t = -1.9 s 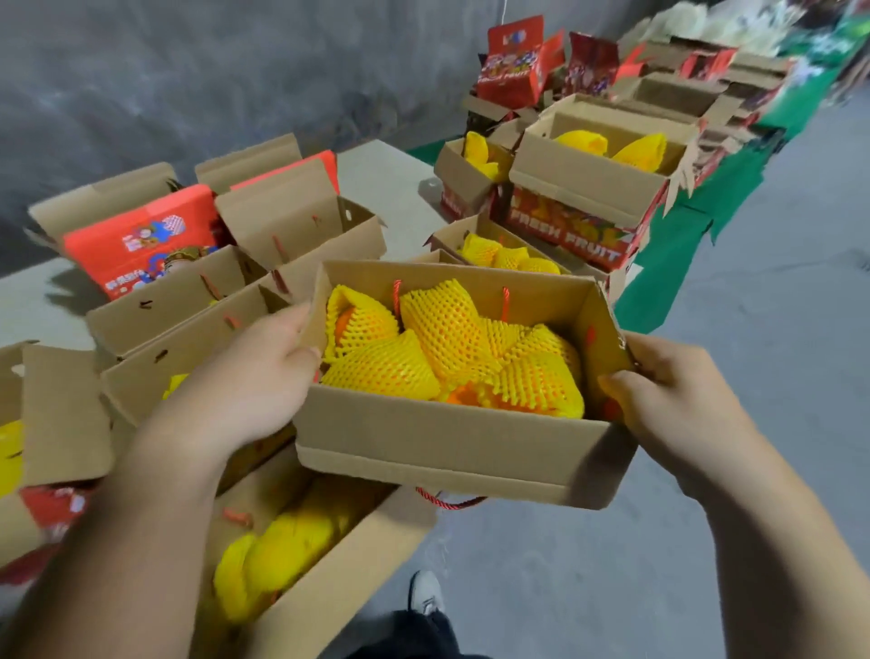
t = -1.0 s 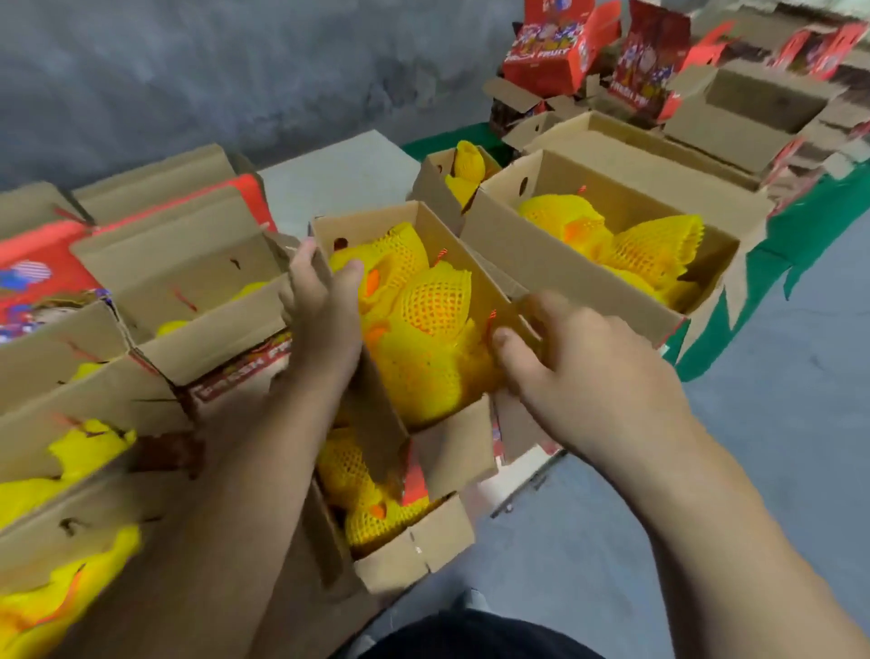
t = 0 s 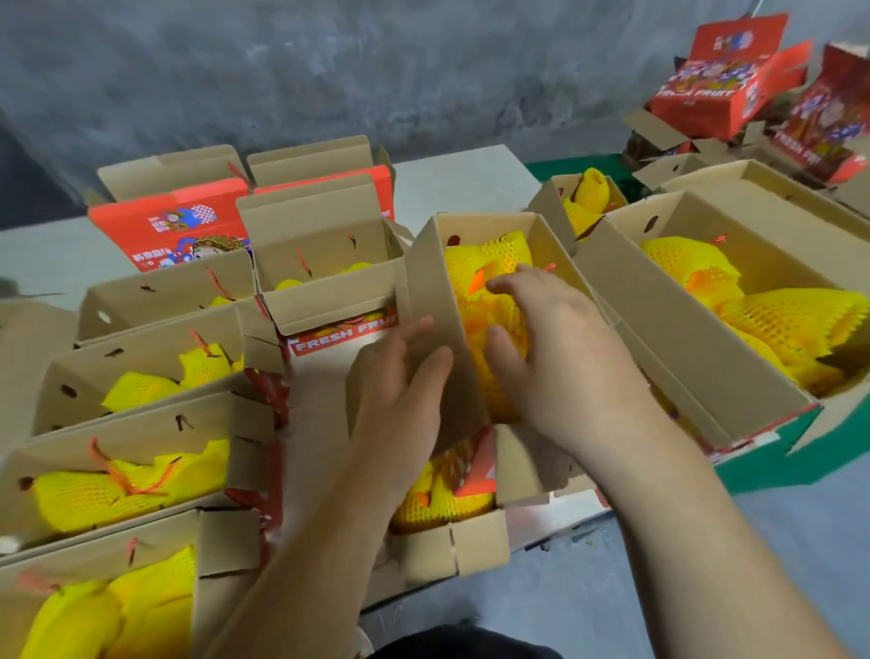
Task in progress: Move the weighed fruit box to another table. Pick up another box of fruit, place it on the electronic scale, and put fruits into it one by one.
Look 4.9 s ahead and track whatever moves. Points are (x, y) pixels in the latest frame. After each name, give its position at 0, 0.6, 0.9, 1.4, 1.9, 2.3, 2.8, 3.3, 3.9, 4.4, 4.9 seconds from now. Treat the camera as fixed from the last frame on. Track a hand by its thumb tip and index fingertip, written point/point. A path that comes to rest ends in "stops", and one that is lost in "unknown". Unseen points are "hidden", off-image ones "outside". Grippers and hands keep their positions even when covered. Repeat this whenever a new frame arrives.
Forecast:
open cardboard fruit box: (496, 326) (525, 347) (525, 347) (525, 347) (525, 347) hidden hidden hidden hidden hidden hidden
open cardboard fruit box with red cord: (136, 476) (136, 476) (128, 475) (155, 464) (70, 431) outside outside outside outside outside outside
left hand: (444, 347)/(439, 313) outside (15, 553)/outside (3, 520)/(14, 525) outside outside outside outside outside outside outside
right hand: (490, 326)/(492, 278) (194, 476)/(202, 402) (155, 502)/(204, 458) (220, 459)/(225, 453) (147, 384)/(144, 368) outside outside outside outside outside outside

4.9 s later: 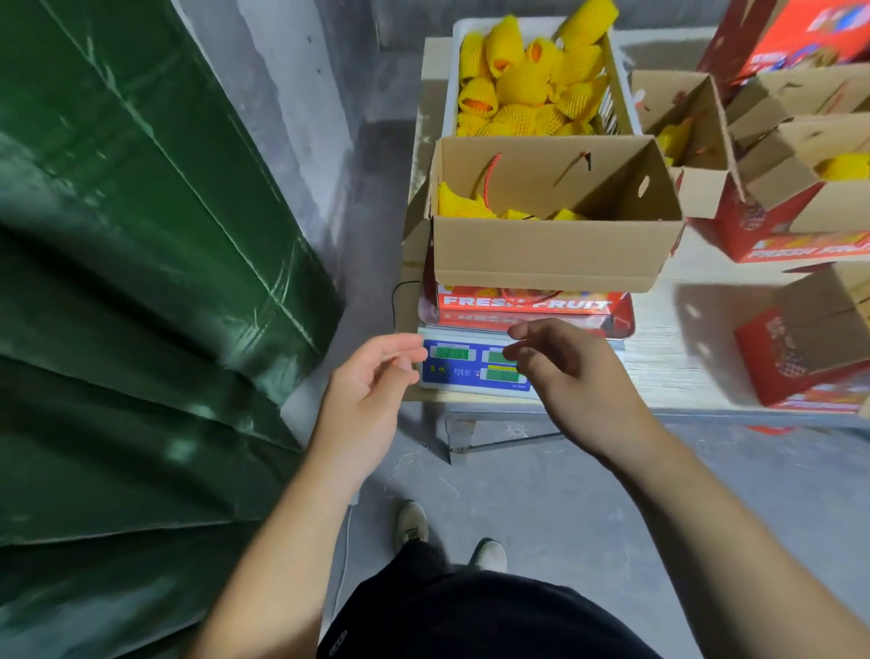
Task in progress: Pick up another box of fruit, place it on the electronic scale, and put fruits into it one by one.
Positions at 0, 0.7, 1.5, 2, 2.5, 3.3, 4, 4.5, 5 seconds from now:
fruit in yellow foam net: hidden hidden (555, 100) (555, 105) (553, 87) (602, 38) (496, 185) hidden hidden
fruit in yellow foam net: hidden hidden (518, 113) (510, 134) (496, 139) (514, 66) (454, 148) (535, 170) (520, 207)
left hand: (401, 362)/(422, 339) (491, 124)/(515, 100) (519, 129)/(510, 108) (508, 157)/(491, 126) (520, 119)/(483, 136) (540, 26)/(532, 53) (477, 155)/(451, 91) (444, 188)/(437, 144) (413, 209)/(421, 181)
right hand: (526, 350)/(510, 341) (558, 154)/(541, 129) (572, 110)/(560, 62) (571, 106)/(564, 83) (537, 90)/(555, 65) (592, 10)/outside (470, 107)/(470, 108) (503, 153)/(515, 137) (541, 181)/(596, 130)

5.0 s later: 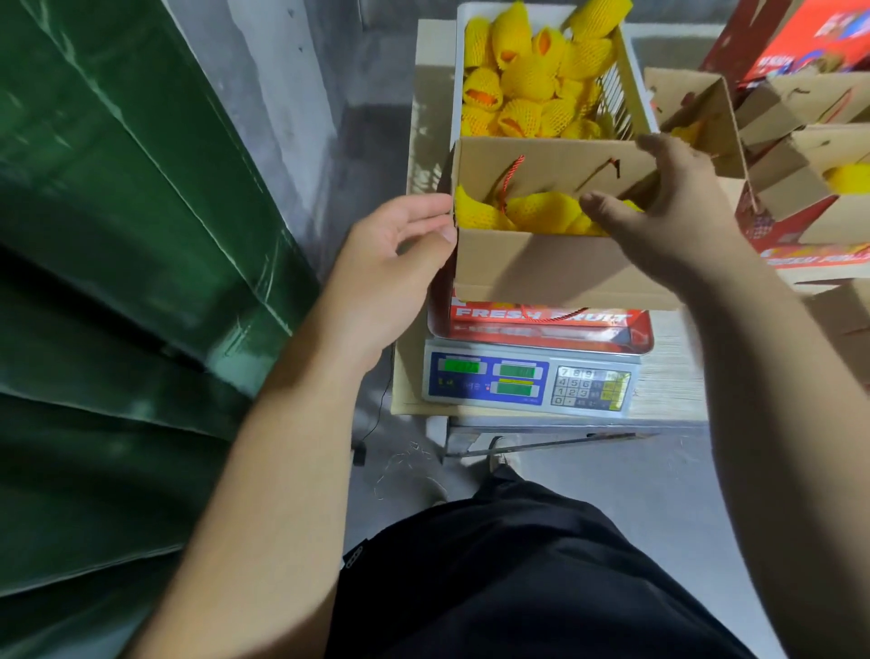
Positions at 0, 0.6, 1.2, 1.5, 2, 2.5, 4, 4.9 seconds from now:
fruit in yellow foam net: hidden hidden hidden hidden hidden (550, 151) (607, 187) (607, 187)
fruit in yellow foam net: hidden hidden hidden hidden hidden (522, 119) (482, 174) (577, 247)
left hand: (447, 227)/(455, 194) (446, 240)/(453, 212) (511, 192)/(520, 165) (549, 88)/(569, 63) (544, 113)/(519, 92) (543, 127)/(501, 107) (489, 153)/(472, 138) (521, 244)/(499, 192)
right hand: (582, 196)/(640, 139) (503, 247)/(509, 210) (535, 219)/(532, 188) (605, 107)/(600, 81) (575, 133)/(583, 106) (564, 135)/(570, 110) (633, 106)/(644, 92) (595, 197)/(548, 213)

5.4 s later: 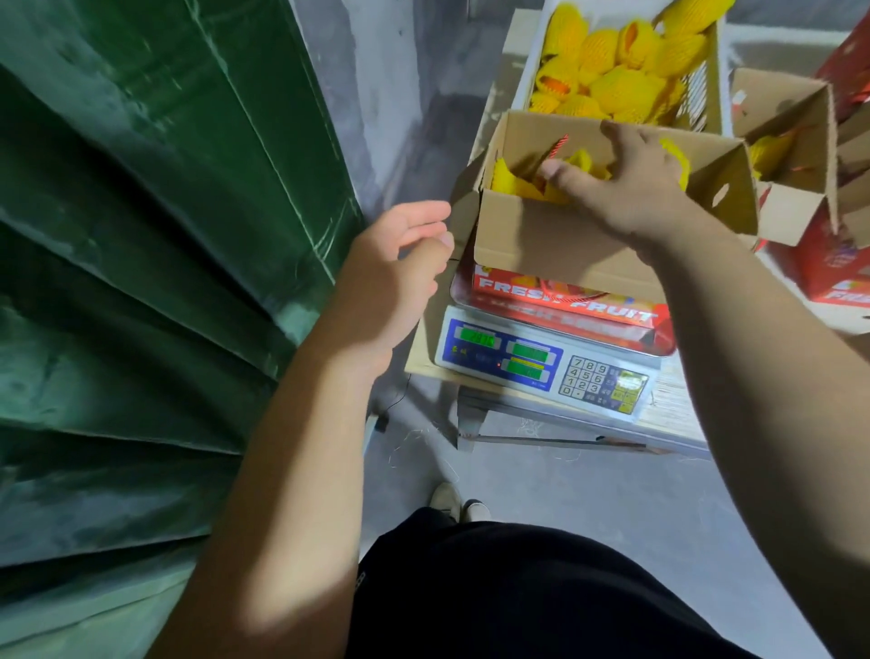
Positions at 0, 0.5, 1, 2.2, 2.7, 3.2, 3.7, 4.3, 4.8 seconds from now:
fruit in yellow foam net: (571, 177) (616, 203) stops
fruit in yellow foam net: (627, 92) (627, 92) (627, 92) (627, 92) (612, 104) (655, 30) outside (539, 166) hidden
fruit in yellow foam net: hidden hidden hidden (592, 88) (573, 123) (609, 45) (575, 38) (467, 129) (521, 131)
left hand: (446, 237)/(457, 204) (458, 238)/(467, 209) (471, 222)/(483, 197) (590, 107)/(591, 83) (578, 144)/(572, 104) (637, 27)/(626, 27) outside/(572, 29) (474, 100)/(480, 125) (512, 141)/(504, 95)
right hand: (550, 166)/(607, 127) (545, 214)/(556, 174) (528, 221)/(525, 193) (620, 119)/(633, 71) (619, 108)/(621, 88) (640, 23)/(646, 26) outside (539, 118)/(567, 80) (515, 114)/(521, 93)

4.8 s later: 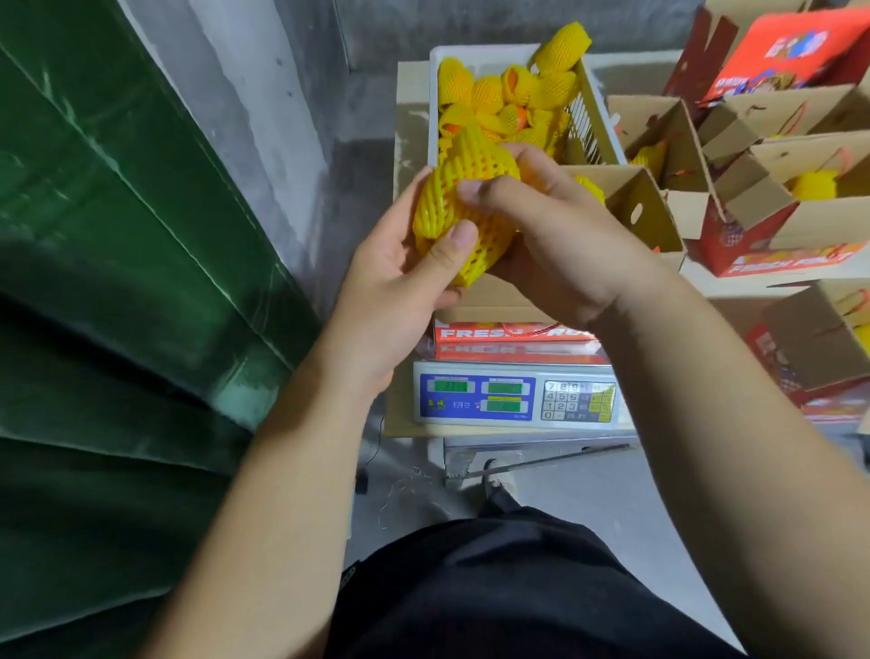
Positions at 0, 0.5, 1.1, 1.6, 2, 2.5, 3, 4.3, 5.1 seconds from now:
fruit in yellow foam net: (465, 204) (479, 223) (500, 205) (471, 214) (488, 216) stops
fruit in yellow foam net: (561, 49) (561, 49) (561, 49) (561, 49) (561, 49) (561, 49) (561, 49) (559, 54) (544, 68)
left hand: (468, 223)/(443, 174) (477, 253)/(455, 199) (450, 284)/(452, 261) (434, 271)/(440, 248) (431, 286)/(439, 264) (445, 279)/(454, 254) (483, 130)/(500, 105) (492, 114)/(487, 126) (488, 124)/(482, 132)
right hand: (464, 196)/(462, 174) (457, 224)/(461, 231) (475, 228)/(504, 165) (458, 227)/(469, 179) (450, 331)/(452, 280) (476, 293)/(472, 251) (555, 167)/(542, 135) (568, 76)/(558, 41) (557, 87)/(552, 40)

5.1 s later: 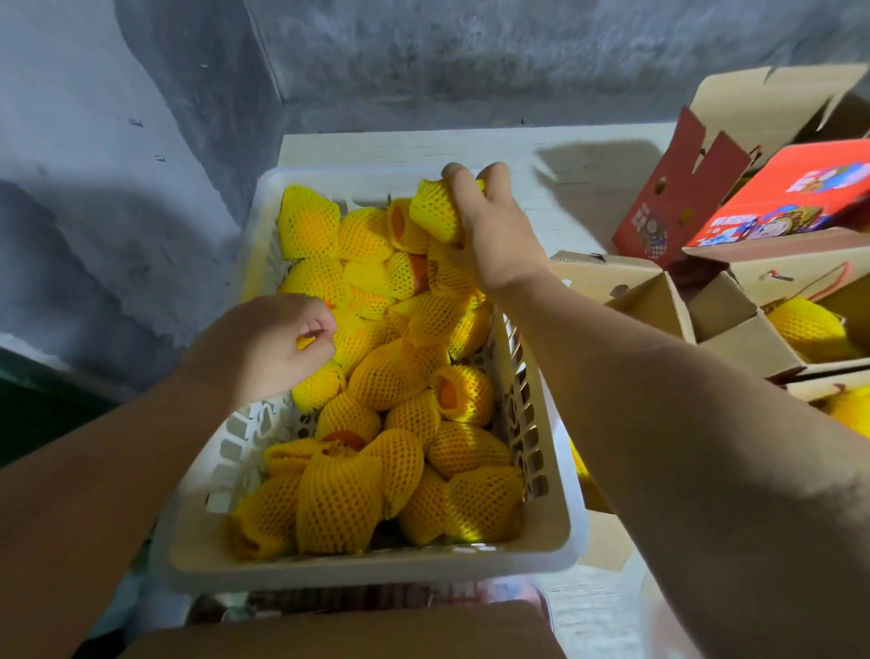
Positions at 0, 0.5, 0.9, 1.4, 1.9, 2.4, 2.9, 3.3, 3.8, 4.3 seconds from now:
fruit in yellow foam net: (446, 209) (182, 381) outside outside outside outside outside outside outside outside
left hand: (329, 341)/(330, 340) (236, 434)/(220, 346) unknown
right hand: (463, 250)/(447, 180) (206, 487)/(187, 307) unknown

